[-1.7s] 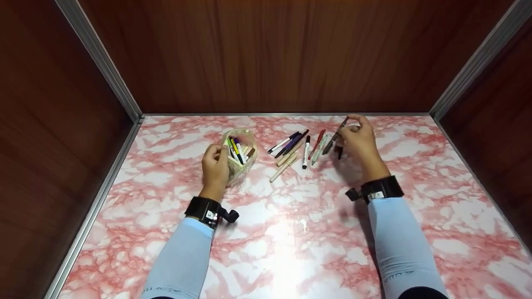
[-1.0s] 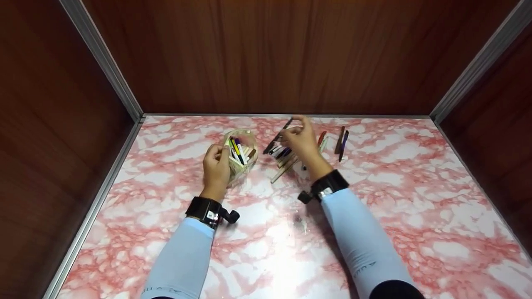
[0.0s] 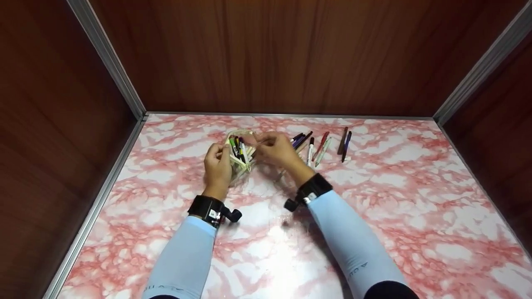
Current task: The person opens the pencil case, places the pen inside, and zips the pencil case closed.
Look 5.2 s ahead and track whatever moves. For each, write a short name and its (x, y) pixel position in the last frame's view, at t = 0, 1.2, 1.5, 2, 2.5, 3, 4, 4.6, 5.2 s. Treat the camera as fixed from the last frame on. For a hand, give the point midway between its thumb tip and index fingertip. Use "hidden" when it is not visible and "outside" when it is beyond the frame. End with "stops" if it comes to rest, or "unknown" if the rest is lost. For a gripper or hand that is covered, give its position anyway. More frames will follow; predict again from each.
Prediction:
blue pen: (347, 146) (347, 146) (349, 146) (353, 151) (353, 157) (351, 147) (278, 140) (249, 148) (238, 148)
right hand: (262, 142) (355, 139) (352, 140) (351, 146) (359, 145) (359, 133) (289, 127) (253, 143) (244, 154)

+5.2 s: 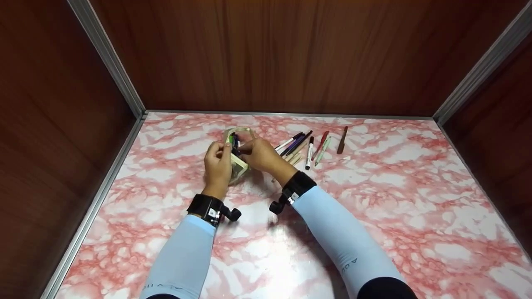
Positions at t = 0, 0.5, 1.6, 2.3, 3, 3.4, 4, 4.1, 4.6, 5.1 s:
brown pen: (343, 140) (343, 140) (343, 139) (343, 140) (347, 148) (348, 150) (340, 147) (335, 146) (305, 143) (273, 138)
right hand: (244, 153) (251, 152) (345, 137) (346, 141) (347, 149) (353, 146) (350, 129) (345, 127) (318, 125) (285, 127)

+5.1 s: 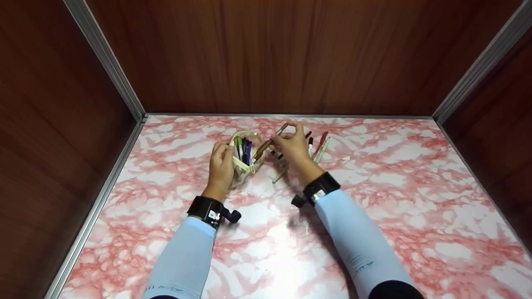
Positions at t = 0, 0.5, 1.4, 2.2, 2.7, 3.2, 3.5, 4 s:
brown pen: (272, 140) (247, 151) hidden hidden hidden hidden hidden hidden
pale green pen: (321, 151) (321, 151) hidden (325, 157) (333, 162) (337, 160) (340, 154) (325, 138)
right hand: (283, 128) (250, 143) (315, 139) (333, 150) (338, 151) (342, 150) (343, 141) (336, 123)

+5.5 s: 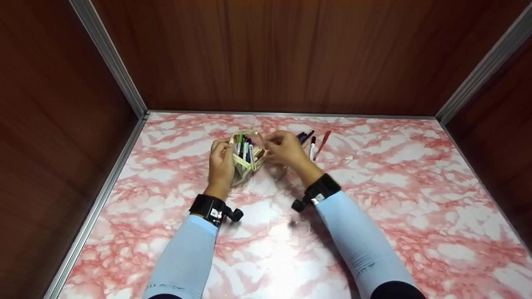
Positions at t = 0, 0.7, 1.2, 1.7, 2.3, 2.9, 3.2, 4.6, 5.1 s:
red pen: (322, 145) (322, 145) (323, 145) (329, 147) (334, 151) (335, 153) (337, 154) (285, 139) (274, 136)
right hand: (270, 141) (329, 140) (324, 144) (329, 150) (337, 149) (337, 148) (340, 144) (294, 130) (284, 126)

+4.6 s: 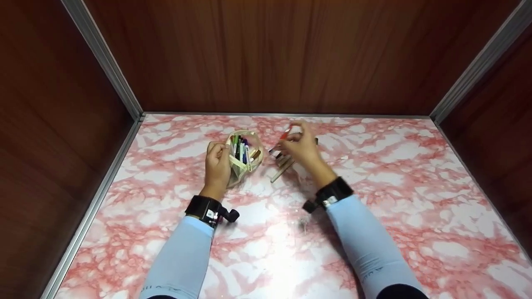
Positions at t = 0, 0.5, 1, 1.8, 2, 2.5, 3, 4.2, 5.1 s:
red pen: (281, 140) (270, 137) (238, 148) hidden hidden hidden hidden hidden hidden
white marker with black cap: (317, 144) (317, 144) (317, 144) (317, 144) (317, 144) (318, 156) (322, 159) (313, 148) (272, 140)
right hand: (289, 130) (280, 127) (245, 146) (308, 140) (318, 140) (318, 145) (316, 148) (321, 131) (287, 128)

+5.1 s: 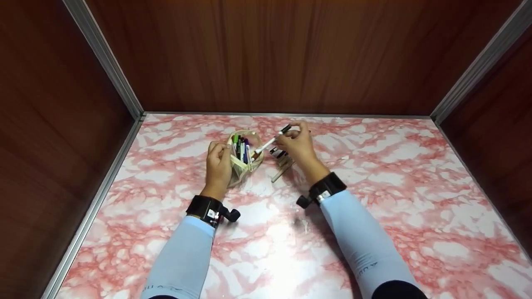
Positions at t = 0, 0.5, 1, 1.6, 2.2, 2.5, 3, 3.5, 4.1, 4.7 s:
white marker with black cap: (273, 140) (248, 148) (241, 152) hidden hidden hidden hidden hidden hidden hidden
cream pen: (283, 170) (283, 170) (283, 170) (283, 170) (284, 169) (297, 166) (312, 160) (313, 160) (305, 148) (289, 136)
right hand: (288, 128) (256, 138) (257, 145) (290, 155) (292, 161) (303, 157) (313, 146) (316, 145) (314, 130) (300, 122)

